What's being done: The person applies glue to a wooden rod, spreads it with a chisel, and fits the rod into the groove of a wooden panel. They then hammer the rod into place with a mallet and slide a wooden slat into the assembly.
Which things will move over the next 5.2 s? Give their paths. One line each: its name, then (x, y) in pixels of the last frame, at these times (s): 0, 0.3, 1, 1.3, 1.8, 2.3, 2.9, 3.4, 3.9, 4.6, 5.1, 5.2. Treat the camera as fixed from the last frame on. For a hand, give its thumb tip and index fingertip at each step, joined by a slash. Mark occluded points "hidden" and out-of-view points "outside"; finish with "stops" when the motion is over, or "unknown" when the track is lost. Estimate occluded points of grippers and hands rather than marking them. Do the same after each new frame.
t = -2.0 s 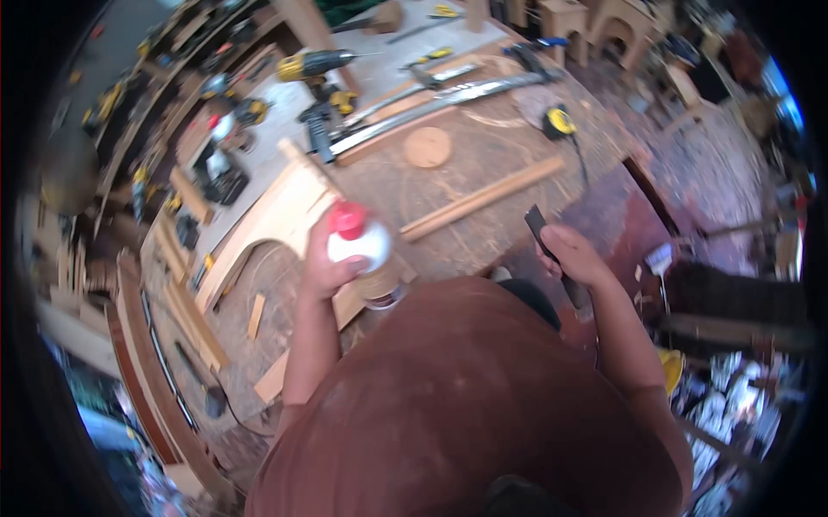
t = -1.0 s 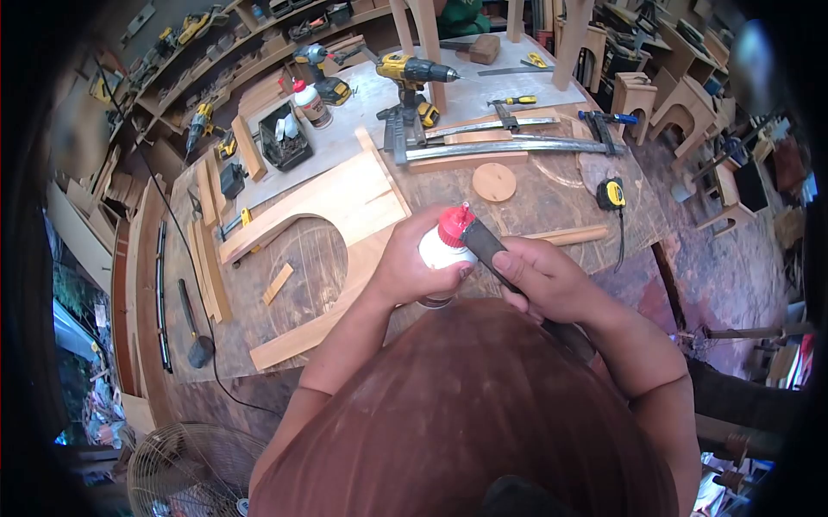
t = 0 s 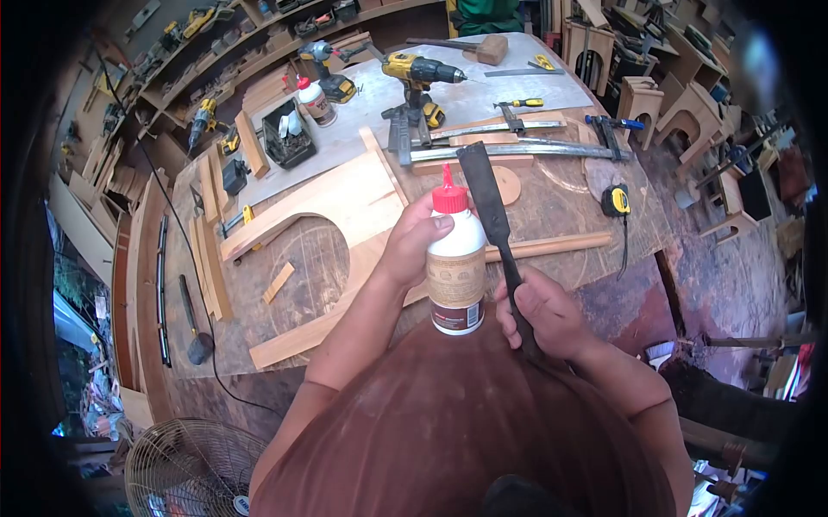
glue bottle with red cap: (454, 262) (443, 233) (421, 231) (420, 235) (412, 233) (415, 216) (411, 227) (411, 241) (413, 230) (413, 212) (404, 206) (404, 210)
dark metal chisel: (502, 248) (489, 249) (474, 257) (473, 255) (523, 227) (460, 236) (464, 257) (548, 220) (467, 252) (467, 251) (465, 271) (465, 274)
left hand: (447, 214)/(466, 196) (445, 201)/(452, 165) (436, 210)/(438, 176) (433, 212)/(438, 176) (416, 198)/(422, 175) (421, 175)/(432, 127) (426, 205)/(427, 170) (427, 232)/(428, 202) (422, 193)/(426, 151) (441, 190)/(435, 153) (441, 212)/(429, 177) (442, 220)/(431, 186)
right hand: (522, 280)/(500, 292) (506, 288)/(491, 302) (484, 293)/(475, 307) (484, 292)/(475, 306) (526, 251)/(506, 268) (472, 273)/(461, 284) (473, 295)/(465, 306) (549, 245)/(527, 261) (480, 287)/(471, 300) (480, 288)/(471, 301) (480, 304)/(473, 317) (479, 307)/(474, 319)

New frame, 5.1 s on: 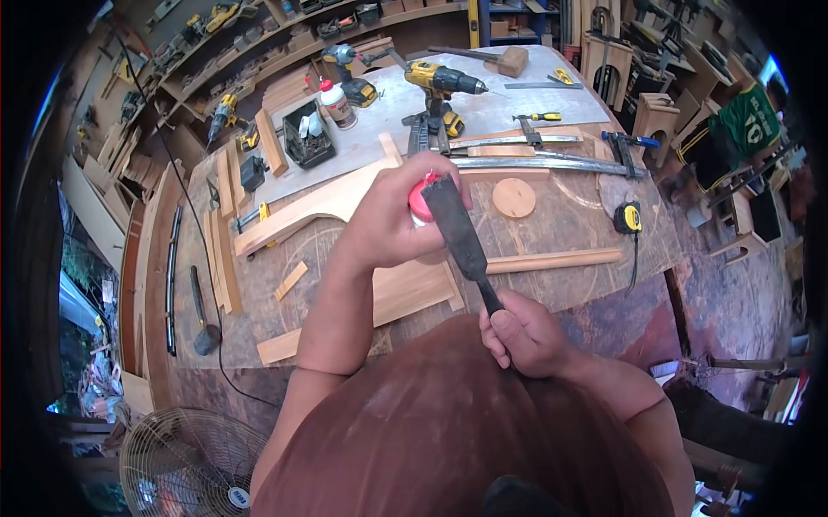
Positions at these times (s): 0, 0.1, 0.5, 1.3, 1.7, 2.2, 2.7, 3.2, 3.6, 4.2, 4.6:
glue bottle with red cap: (426, 213) (425, 218) (435, 255) (407, 234) (406, 235) (421, 250) (426, 220) (421, 219) (418, 220) (478, 280) (418, 215)
dark metal chisel: (480, 279) (480, 283) (501, 250) (459, 277) (464, 281) (472, 289) (485, 250) (475, 258) (481, 274) (528, 242) (475, 268)
left hand: (461, 221)/(451, 187) (461, 229)/(453, 196) (444, 223)/(445, 202) (447, 214)/(428, 203) (449, 217)/(428, 207) (462, 243)/(450, 227) (450, 198)/(445, 189) (458, 206)/(443, 189) (465, 220)/(445, 204) (483, 287)/(486, 272) (454, 205)/(441, 194)
right hand: (492, 312)/(485, 324) (492, 315)/(486, 327) (513, 277)/(498, 297) (477, 313)/(473, 326) (480, 314)/(477, 325) (487, 321)/(483, 331) (494, 281)/(485, 297) (487, 294)/(483, 309) (488, 310)/(482, 320) (514, 292)/(499, 305) (493, 303)/(486, 320)

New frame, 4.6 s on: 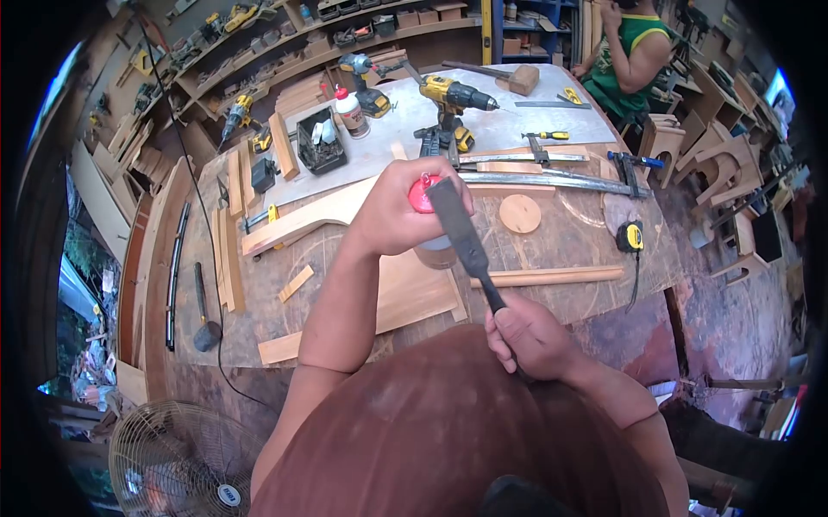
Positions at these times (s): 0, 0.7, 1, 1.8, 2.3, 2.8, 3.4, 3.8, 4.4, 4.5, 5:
glue bottle with red cap: (431, 222) (422, 234) (434, 265) (416, 242) (419, 250) (429, 263) (413, 245) (427, 262) (423, 290) stops
dark metal chisel: (483, 275) (484, 291) (518, 270) (476, 278) (481, 281) (502, 267) (470, 273) (513, 252) (440, 175) stops
left hand: (465, 215)/(454, 204) (449, 242)/(445, 223) (460, 276)/(459, 265) (451, 228)/(441, 210) (457, 234)/(449, 214) (460, 258)/(458, 242) (444, 232)/(433, 215) (459, 256)/(455, 245) (443, 272)/(448, 264) stops
right hand: (499, 309)/(490, 326) (498, 321)/(491, 336) (519, 303)/(504, 322) (486, 314)/(483, 327) (490, 315)/(486, 329) (503, 307)/(494, 323) (483, 308)/(479, 324) (513, 282)/(499, 299) (443, 224)/(440, 221) (438, 223)/(438, 221) (438, 211)/(442, 218)

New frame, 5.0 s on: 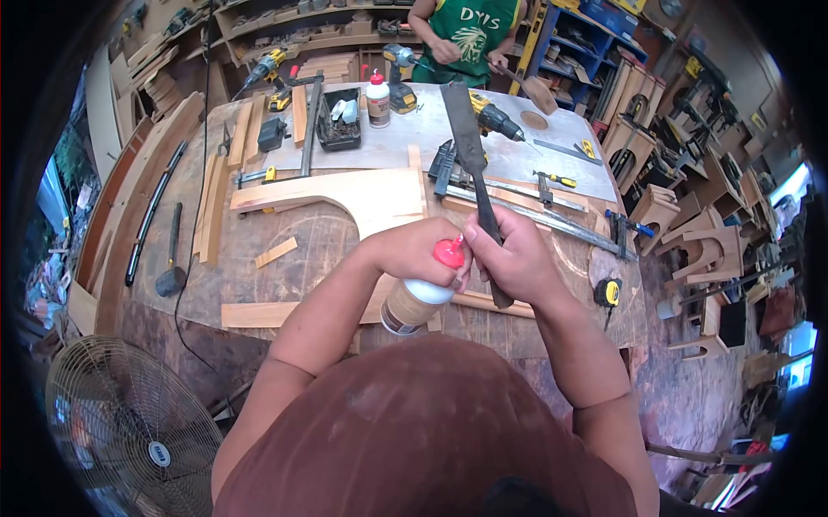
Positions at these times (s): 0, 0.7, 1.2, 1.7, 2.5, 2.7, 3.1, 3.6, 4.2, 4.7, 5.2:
glue bottle with red cap: (423, 290) (387, 309) (442, 325) (430, 363) (220, 361) (203, 369) (176, 342) (192, 316) (184, 310) (242, 307) (350, 308)
dark metal chisel: (480, 189) (549, 240) (510, 274) (425, 293) (241, 321) (221, 325) (187, 304) (233, 257) (233, 240) stops
left hand: (449, 282)/(456, 274) (396, 300)/(397, 291) (470, 316)/(472, 298) (447, 338)/(447, 311) (231, 360)/(232, 346) (212, 356)/(213, 343) (175, 318)/(178, 310) (189, 286)/(193, 283) (178, 289)/(178, 291) (220, 289)/(227, 284) (326, 279)/(328, 283)
right hand: (470, 221)/(470, 229) (534, 254)/(536, 273) (504, 297)/(503, 301) (451, 308)/(444, 287) (194, 242)/(206, 250) (204, 231)/(215, 237) (224, 256)/(228, 245) (222, 280)/(228, 286) (212, 274)/(216, 257) (260, 339)/(263, 291) (370, 339)/(383, 293)

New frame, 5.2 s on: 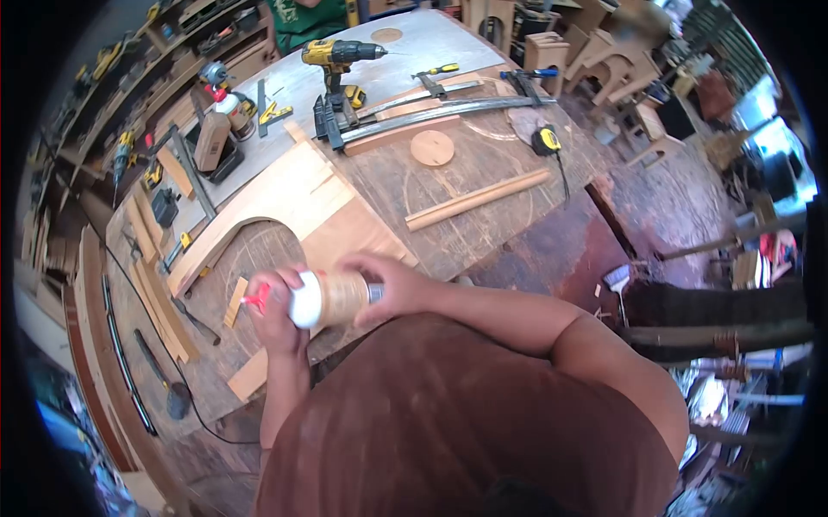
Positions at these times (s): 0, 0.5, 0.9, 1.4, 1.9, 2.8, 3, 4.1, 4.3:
glue bottle with red cap: (323, 299) (513, 110) (544, 117) (465, 174) (449, 189) (445, 192) stops
left hand: (282, 289)/(287, 292) (488, 149)/(458, 117) (427, 220)/(409, 191) (411, 233)/(406, 217) stops
right hand: (362, 314)/(343, 264) (564, 84)/(533, 73) (563, 101)/(567, 83) (484, 150)/(490, 140) (465, 166)/(477, 152) (443, 188)/(462, 165) (441, 189)/(454, 165) (434, 193)/(454, 168) (433, 193)/(452, 168)

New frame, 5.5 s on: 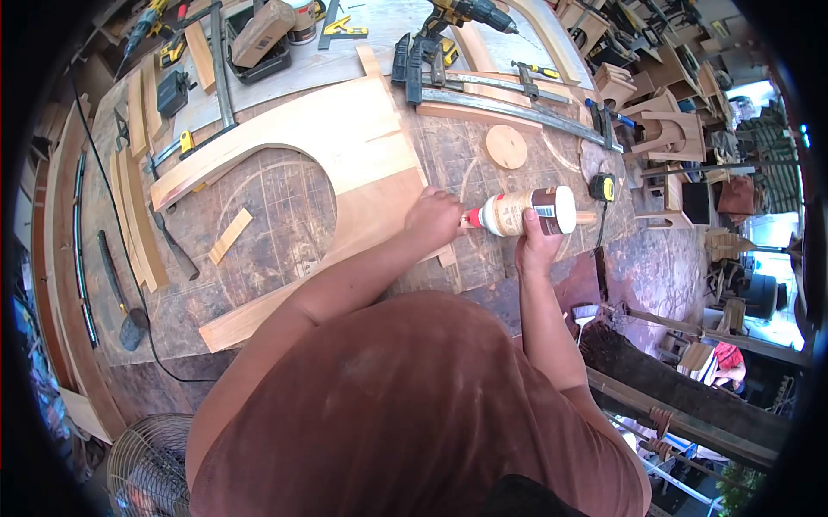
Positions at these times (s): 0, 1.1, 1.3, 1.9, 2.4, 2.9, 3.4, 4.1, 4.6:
glue bottle with red cap: (524, 213) (577, 220) (591, 220) (629, 219) (639, 219) (642, 218) (632, 216) (602, 211) (576, 209)
right hand: (527, 207)/(549, 188) (583, 213)/(598, 206) (596, 213)/(611, 208) (634, 212)/(645, 209) (643, 211)/(654, 209) (645, 211)/(656, 208) (635, 208)/(647, 205) (606, 205)/(618, 197) (579, 202)/(593, 190)

